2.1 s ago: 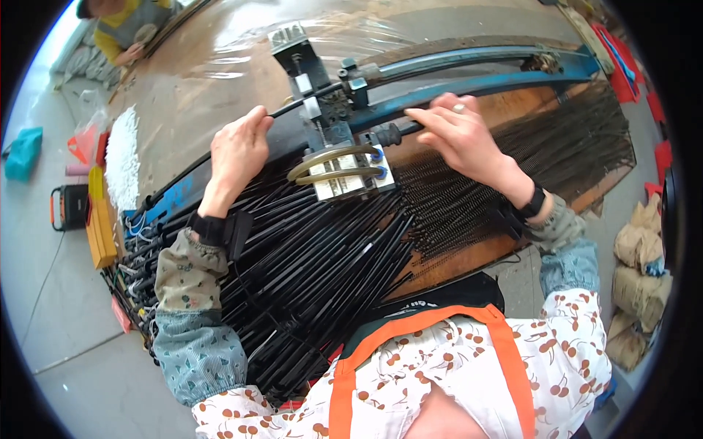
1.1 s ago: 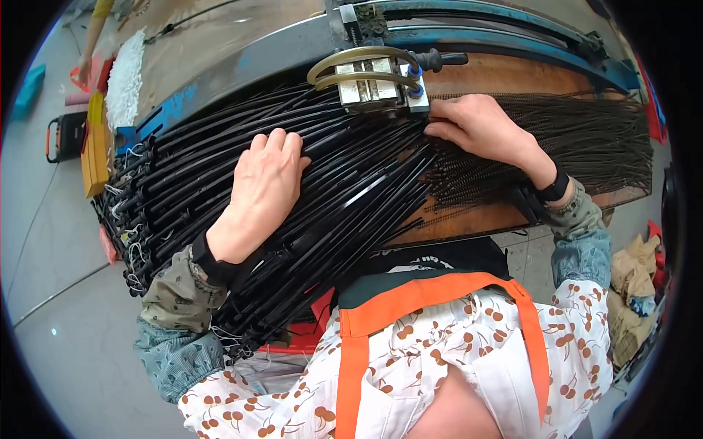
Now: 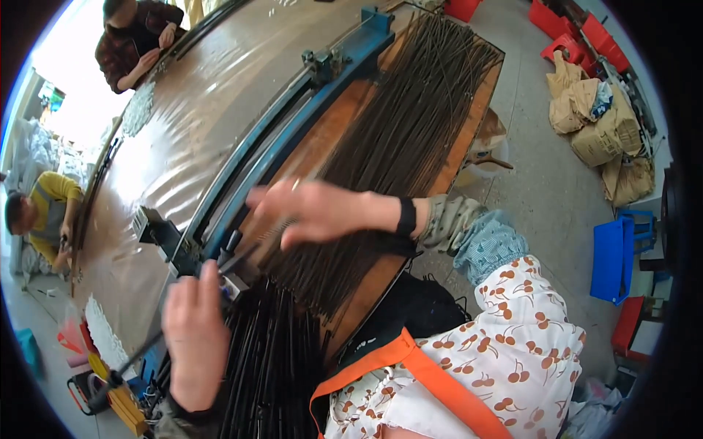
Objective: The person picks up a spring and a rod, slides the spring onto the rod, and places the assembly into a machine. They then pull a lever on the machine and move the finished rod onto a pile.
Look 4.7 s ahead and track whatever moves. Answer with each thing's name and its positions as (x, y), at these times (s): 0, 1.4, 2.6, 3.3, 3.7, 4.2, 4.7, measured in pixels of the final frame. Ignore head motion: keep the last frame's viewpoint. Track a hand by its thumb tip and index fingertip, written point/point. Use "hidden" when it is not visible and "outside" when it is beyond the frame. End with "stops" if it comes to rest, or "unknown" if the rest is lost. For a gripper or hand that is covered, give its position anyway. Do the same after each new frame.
black rod with collar: (176, 324) (149, 298) (123, 390) (155, 299) (158, 290) (156, 295) (121, 294)
long thin coil spring: (302, 192) (275, 186) (153, 197) (258, 121) (211, 176) hidden hidden
left hand: (203, 297)/(208, 263) (160, 301)/(167, 260) (115, 372)/(107, 366) (165, 267)/(163, 275) (163, 267)/(161, 274) (159, 271)/(158, 278) (129, 286)/(126, 281)
right hand: (281, 236)/(253, 200) (240, 231)/(216, 205) (189, 179)/(181, 181) (299, 70)/(296, 66) (265, 190)/(247, 182) (251, 225)/(240, 218) (312, 279)/(301, 263)

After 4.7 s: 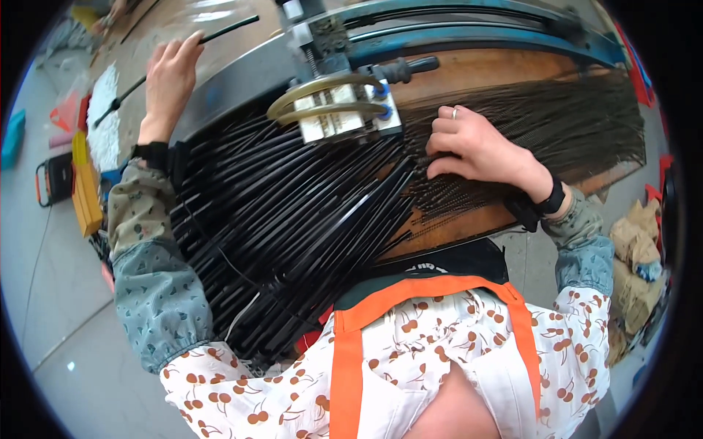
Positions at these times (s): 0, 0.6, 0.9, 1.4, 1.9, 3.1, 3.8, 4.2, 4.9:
black rod with collar: (170, 60) (186, 52) stops
black rod with collar: hidden hidden hidden (280, 198) (287, 186) (261, 83) (77, 198) (94, 202) (100, 191)
long thin coil spring: hidden hidden hidden (519, 122) (528, 113) (538, 73) outside outside outside
left hand: (196, 49)/(195, 41) (299, 161)/(292, 157) (287, 163)/(283, 163) (320, 195)/(332, 168) (363, 144)/(393, 112) (294, 97)/(346, 49) (89, 168)/(83, 151) (107, 169)/(100, 155) (113, 159)/(106, 147)
right hand: (434, 174)/(437, 151) (405, 139)/(412, 130) (402, 129)/(410, 122) (418, 148)/(409, 137) (456, 125)/(454, 94) (495, 79)/(495, 45) (274, 22)/(274, 19) (276, 32)/(278, 27) (267, 28)/(263, 24)

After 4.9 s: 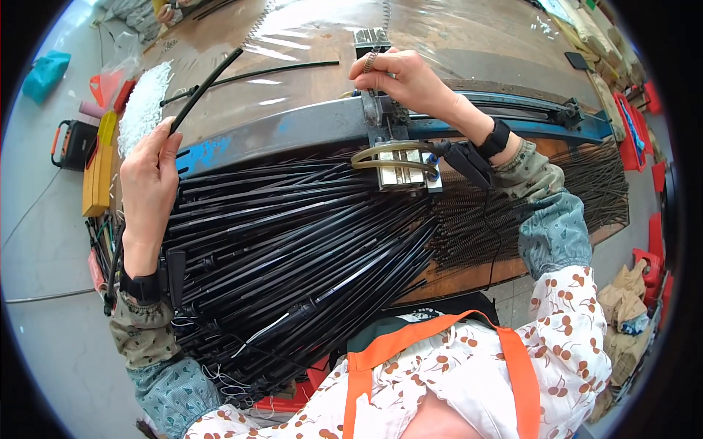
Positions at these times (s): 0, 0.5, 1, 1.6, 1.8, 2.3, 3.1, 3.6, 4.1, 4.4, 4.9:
black rod with collar: (154, 159) (158, 170) (267, 113) (276, 117) (290, 111) (290, 108) (239, 116) stops
black rod with collar: hidden hidden hidden hidden hidden hidden hidden (299, 219) (289, 204) (273, 203) (329, 192)
long thin coil spring: (384, 22) (393, 53) (486, 95) (464, 95) (438, 92) hidden hidden hidden hidden hidden hidden
long thin coil spring: hidden hidden hidden hidden hidden hidden hidden (522, 208) (538, 204) (524, 195) (524, 205)
left hand: (174, 137)/(169, 123) (194, 136)/(193, 120) (349, 101)/(330, 103) (342, 106)/(333, 107) (340, 103)/(329, 105) (338, 100)/(329, 102) (326, 187)/(311, 177) (363, 225)/(354, 217) (402, 222)/(399, 213) (395, 219)/(401, 207) (418, 191)/(417, 185)
right hand: (357, 80)/(352, 75) (468, 81)/(463, 77) (543, 103)/(542, 100) (514, 125)/(505, 103) (491, 147)/(490, 129) (458, 150)/(454, 136) (451, 193)/(446, 187) (441, 217)/(435, 207) (472, 212)/(452, 190) (465, 204)/(450, 173) (461, 185)/(459, 140)

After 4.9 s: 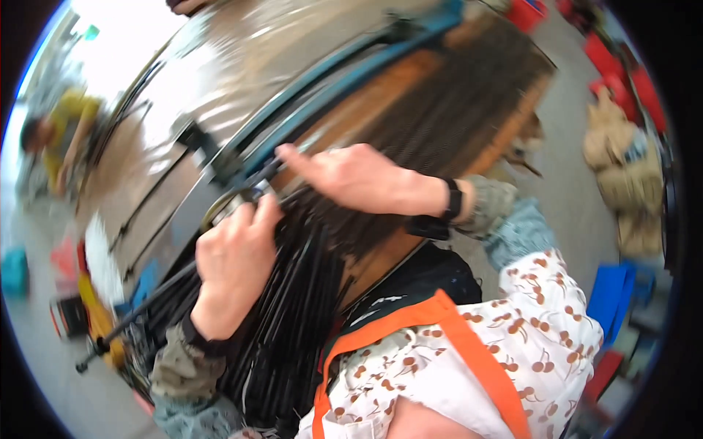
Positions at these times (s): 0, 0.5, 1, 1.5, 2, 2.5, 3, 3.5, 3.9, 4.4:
black rod with collar: (198, 267) (240, 158) (280, 58) (325, 48) (295, 62) (267, 91) (179, 107) (138, 210) (64, 263) (90, 316)
long thin coil spring: (401, 148) (438, 109) (450, 67) (467, 45) (458, 45) (426, 55) (375, 65) (325, 89) (195, 74) (144, 96)
left hand: (271, 217)/(266, 213) (276, 162)/(278, 145) (269, 100)/(294, 75) (310, 82)/(327, 59) (279, 99)/(294, 77) (261, 118)/(275, 92) (191, 140)/(208, 103) (170, 206)/(181, 170) (75, 234)/(72, 234) (102, 293)/(97, 287)
right hand: (325, 175)/(284, 146) (351, 143)/(335, 106) (384, 83)/(373, 55) (442, 35)/(446, 36) (457, 36)/(458, 30) (415, 49)/(411, 41) (371, 97)/(357, 61) (306, 118)/(290, 98) (295, 84)/(287, 76) (168, 167)/(171, 162)

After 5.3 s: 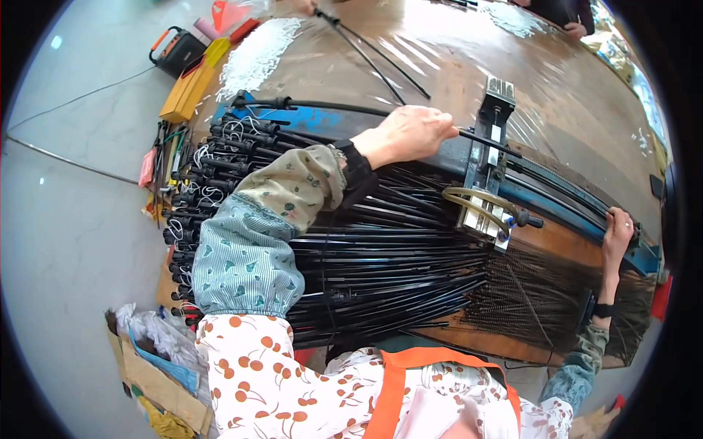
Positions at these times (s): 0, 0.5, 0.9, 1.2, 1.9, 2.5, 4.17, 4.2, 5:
black rod with collar: (379, 112) (370, 119) (374, 119) (374, 113) (359, 46) stops
black rod with collar: hidden hidden hidden hidden hidden (387, 235) (548, 137) (545, 130) (388, 29)
long thin coil spring: hidden hidden hidden hidden hidden (556, 275) (620, 250) (617, 248) (579, 145)
black machine lever handle: (534, 222) (534, 222) (538, 222) (537, 215) (540, 208) stops
left hand: (452, 135)/(439, 130) (448, 134)/(436, 132) (449, 134)/(436, 131) (449, 127)/(442, 126) (394, 237)/(391, 227) (433, 251)/(432, 243) (549, 153)/(561, 150) (548, 154)/(561, 151) (407, 42)/(420, 29)
right hand: (611, 214)/(613, 211) (575, 225)/(578, 204) (530, 234)/(537, 217) (528, 224)/(530, 210) (493, 252)/(499, 246) (475, 256)/(476, 249) (608, 227)/(622, 215) (603, 225)/(619, 212) (592, 196)/(597, 182)

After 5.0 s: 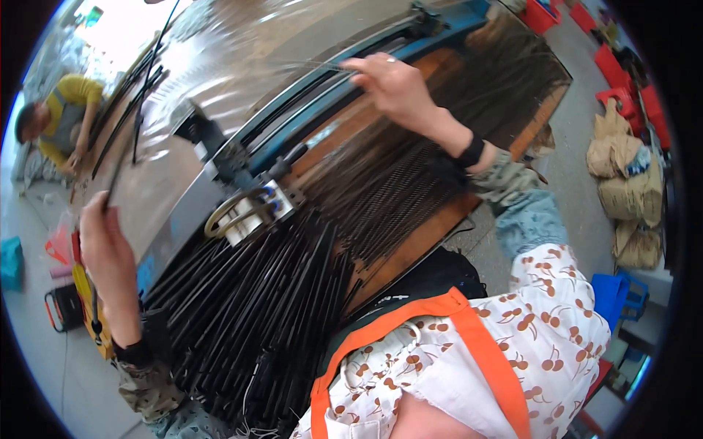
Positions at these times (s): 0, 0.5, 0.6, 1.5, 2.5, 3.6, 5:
black rod with collar: (101, 219) (85, 315) (91, 320) (142, 228) (171, 212) hidden (189, 151)
black rod with collar: hidden hidden hidden hidden hidden (293, 329) (223, 184)
long thin coil spring: (291, 64) (156, 55) (138, 70) (337, 45) hidden hidden hidden
long thin coil spring: hidden hidden hidden hidden hidden (413, 161) (439, 113)
left hand: (116, 207)/(110, 190) (84, 304)/(74, 291) (89, 310)/(79, 297) (183, 185)/(177, 188) (193, 184)/(188, 193) (313, 304)/(305, 304) (252, 186)/(263, 162)
right hand: (353, 75)/(342, 60) (172, 153)/(170, 145) (169, 156)/(169, 146) (406, 17)/(404, 15) (344, 141)/(332, 122) (352, 226)/(341, 210) (411, 121)/(410, 86)

